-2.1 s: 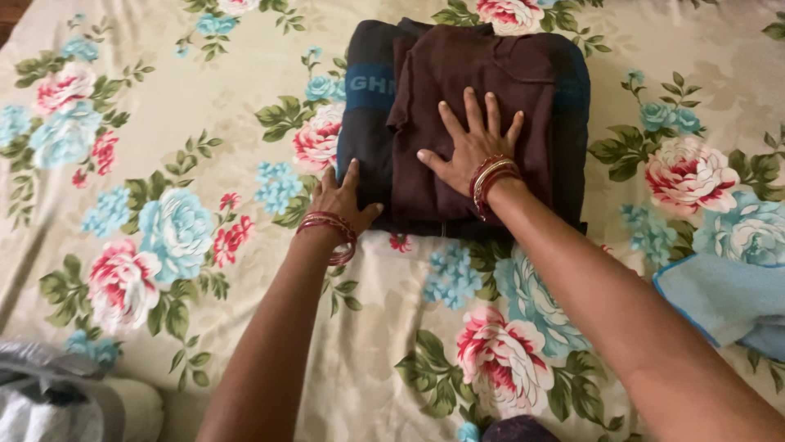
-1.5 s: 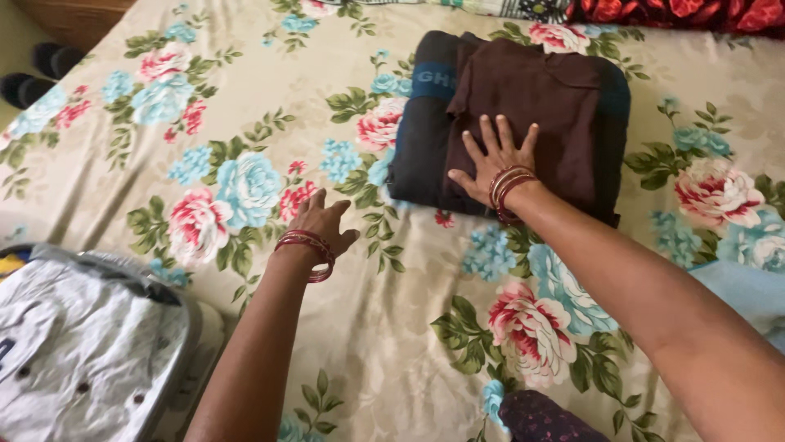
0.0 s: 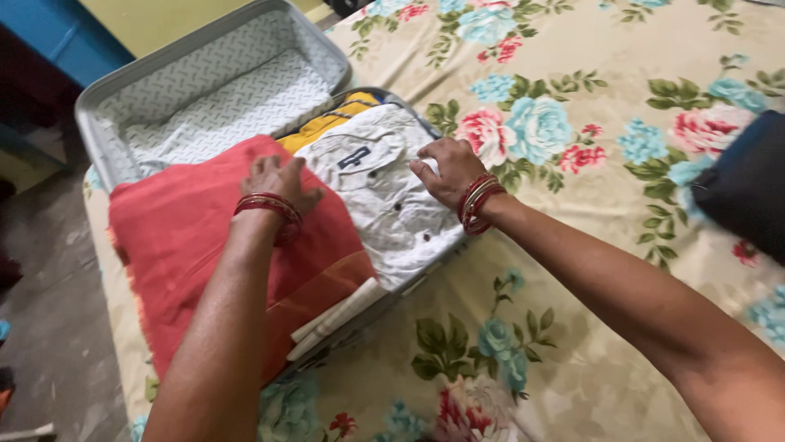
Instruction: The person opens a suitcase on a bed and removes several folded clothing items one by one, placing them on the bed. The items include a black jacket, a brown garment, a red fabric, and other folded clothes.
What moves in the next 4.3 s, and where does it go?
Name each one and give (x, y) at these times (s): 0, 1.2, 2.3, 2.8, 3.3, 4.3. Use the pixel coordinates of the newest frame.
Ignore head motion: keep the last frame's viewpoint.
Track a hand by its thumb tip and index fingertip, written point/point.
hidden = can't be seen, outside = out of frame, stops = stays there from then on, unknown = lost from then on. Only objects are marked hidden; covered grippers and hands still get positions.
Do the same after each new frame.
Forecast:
folded red fabric with gold border: (239, 258) (234, 263) (251, 248) (300, 228) (278, 231) (389, 158)
left hand: (322, 194)/(300, 159) (229, 168)/(215, 172) (305, 183)/(248, 142) (247, 153)/(212, 155) (210, 207)/(222, 217) (282, 144)/(326, 128)
right hand: (413, 165)/(421, 157) (282, 234)/(278, 195) (301, 188)/(292, 185) (348, 164)/(333, 164) (302, 143)/(292, 152) (427, 38)/(413, 45)

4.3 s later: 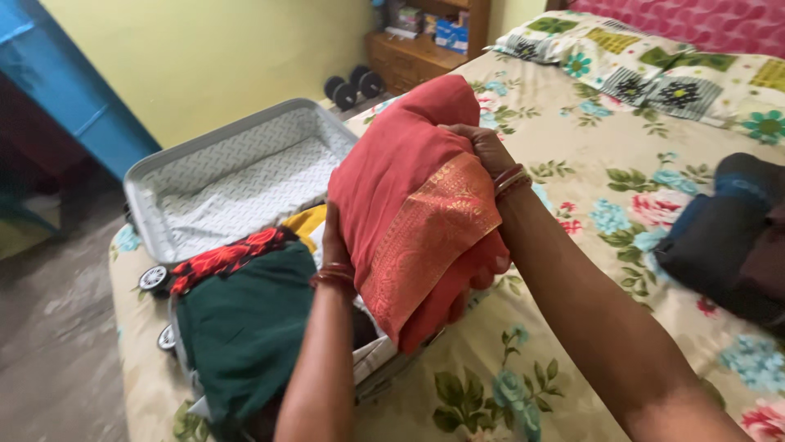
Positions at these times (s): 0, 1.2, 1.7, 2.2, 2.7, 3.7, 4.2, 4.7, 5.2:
folded red fabric with gold border: (417, 209) (688, 260) (715, 283) (710, 267) (695, 365) (722, 345) (757, 221) outside outside
left hand: (328, 198)/(358, 187) (583, 199)/(558, 111) (554, 202)/(578, 218) (614, 215)/(614, 201) (631, 273)/(620, 265) (630, 279)/(629, 270) (728, 141)/(718, 131) outside/(782, 189) outside
right hand: (445, 126)/(435, 130) (695, 214)/(648, 186) outside/(732, 203) outside/(740, 230) (748, 333)/(727, 316) (768, 316)/(737, 310) outside outside outside

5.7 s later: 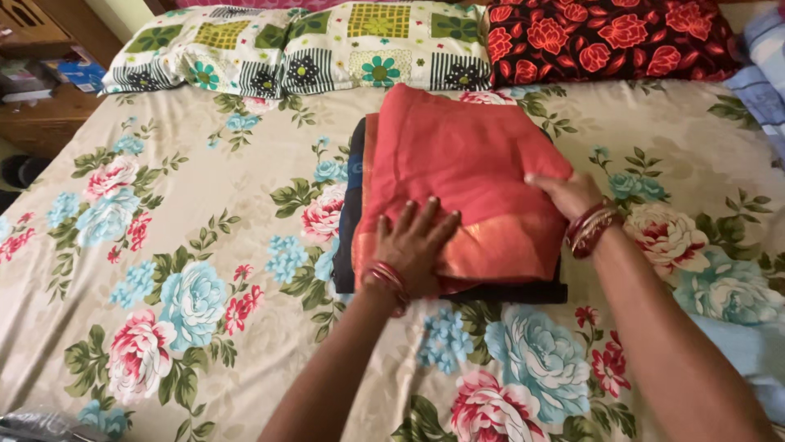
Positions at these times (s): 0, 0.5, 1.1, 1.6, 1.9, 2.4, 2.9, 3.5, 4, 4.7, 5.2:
folded red fabric with gold border: (460, 190) (447, 212) (450, 204) (450, 204) (450, 204) (450, 204) (450, 204) (450, 204) (450, 204) (450, 204) hidden
left hand: (458, 289)/(457, 210) (444, 206)/(408, 179) (440, 246)/(392, 192) (433, 244)/(394, 193) (435, 313)/(438, 237) (430, 276)/(441, 238) (421, 316)/(432, 243) (327, 365)/(314, 297) (245, 388)/(217, 332) outside outside
right hand: (529, 178)/(542, 184) (455, 137)/(477, 87) (388, 185)/(407, 140) (409, 207)/(425, 165) (407, 193)/(427, 154) (419, 209)/(434, 171) (420, 211)/(434, 173) (385, 245)/(392, 205) (270, 283)/(256, 250) (63, 435)/(56, 413) outside

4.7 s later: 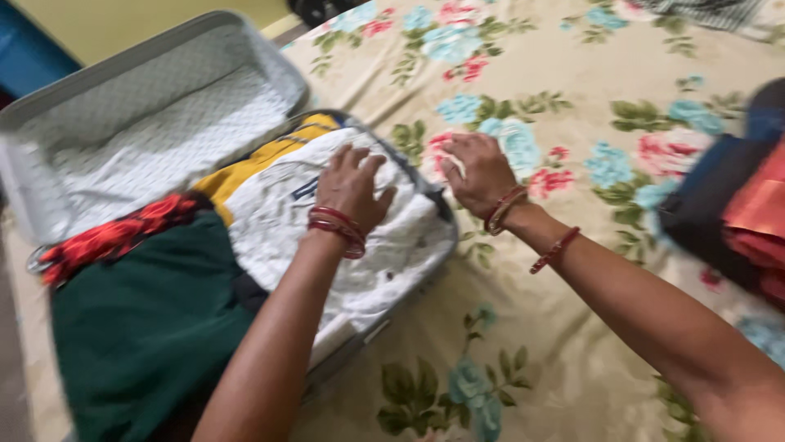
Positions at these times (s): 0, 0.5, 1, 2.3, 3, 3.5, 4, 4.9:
stack of folded green, brown and black clothes: (147, 325) (147, 325) (147, 325) (147, 325) (176, 308) (177, 313) (139, 322) (129, 321)
left hand: (392, 189)/(382, 158) (212, 235)/(185, 206) (210, 236)/(179, 218) (229, 271)/(203, 231) (124, 282)/(136, 264) (131, 277)/(145, 256) (165, 298)/(158, 261) (152, 334)/(153, 283)
right hand: (442, 163)/(441, 146) (324, 210)/(321, 172) (297, 231)/(302, 200) (295, 264)/(304, 201) (299, 251)/(302, 199) (272, 268)/(265, 228) (242, 397)/(212, 356) (235, 400)/(163, 314)

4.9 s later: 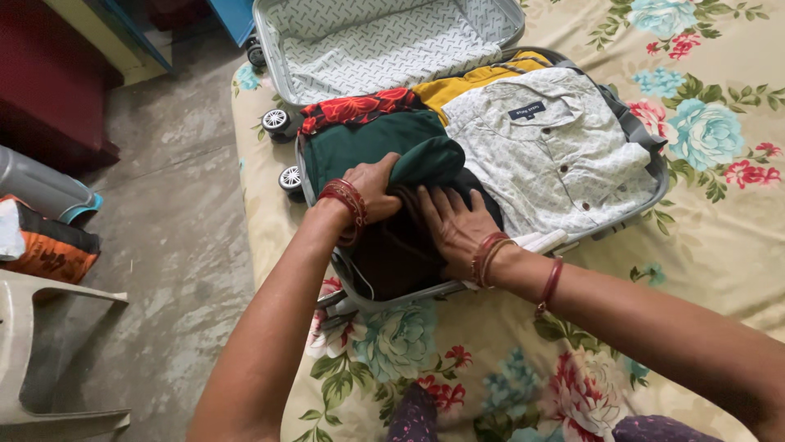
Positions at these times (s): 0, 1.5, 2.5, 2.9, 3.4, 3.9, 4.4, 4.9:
stack of folded green, brown and black clothes: (386, 182) (389, 185) (392, 189) (388, 185) (395, 178) (399, 168) (406, 166) (415, 166)
left hand: (392, 200)/(394, 161) (394, 202)/(378, 165) (392, 199)/(367, 154) (390, 199)/(365, 151) (430, 250)/(394, 150) (399, 187)/(371, 129) (392, 187)/(368, 130) (430, 225)/(398, 123)
right hand: (441, 273)/(418, 183) (473, 230)/(477, 242) (447, 274)/(420, 245) (432, 265)/(415, 246) (434, 231)/(424, 211) (446, 157)/(442, 155) (445, 234)/(435, 215) (434, 213)/(444, 211)

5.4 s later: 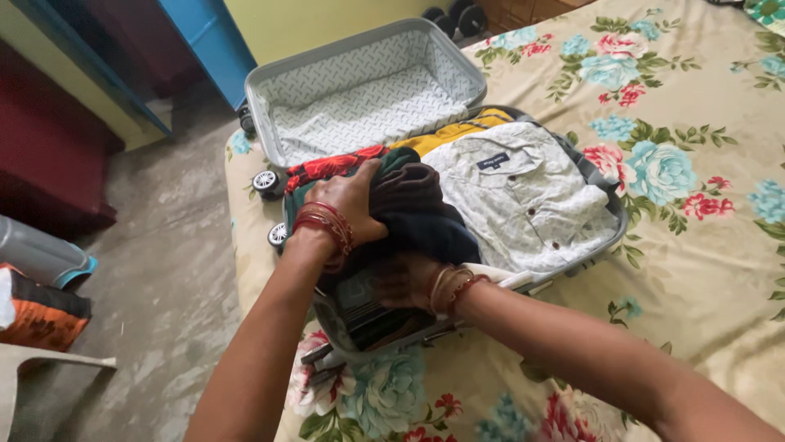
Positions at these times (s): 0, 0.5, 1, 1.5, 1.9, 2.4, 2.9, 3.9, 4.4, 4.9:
stack of folded green, brown and black clothes: (386, 209) (433, 161) (615, 92) outside outside outside outside (564, 200) stops
left hand: (381, 232)/(374, 160) (411, 187)/(411, 76) (591, 126)/outside outside outside outside outside (638, 304)/(613, 210) (627, 297)/(591, 218) (634, 294)/(594, 213)
right hand: (393, 253)/(378, 267) (413, 179)/(381, 195) (561, 85)/(496, 91) outside outside outside outside (615, 197)/(600, 217) (633, 188)/(645, 206) (616, 216)/(618, 227)

